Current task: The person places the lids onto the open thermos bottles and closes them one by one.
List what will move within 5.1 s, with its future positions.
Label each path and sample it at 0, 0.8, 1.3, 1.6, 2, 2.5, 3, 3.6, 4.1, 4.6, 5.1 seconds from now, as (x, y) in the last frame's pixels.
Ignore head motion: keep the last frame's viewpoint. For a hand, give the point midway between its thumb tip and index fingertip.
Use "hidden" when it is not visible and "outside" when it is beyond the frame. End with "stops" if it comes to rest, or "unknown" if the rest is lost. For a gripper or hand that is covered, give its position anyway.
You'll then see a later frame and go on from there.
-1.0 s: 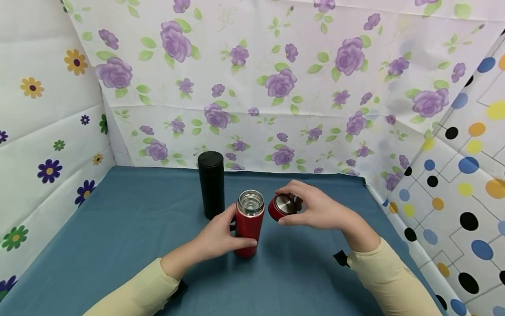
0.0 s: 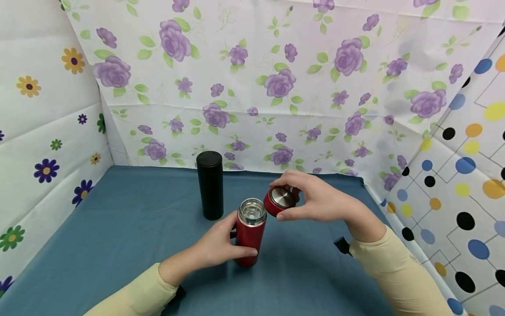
red lid with steel top: (279, 200) (266, 203) (260, 205) (257, 205) (254, 205) (253, 208) stops
right hand: (271, 202) (258, 204) (250, 205) (248, 206) (245, 206) (244, 210) stops

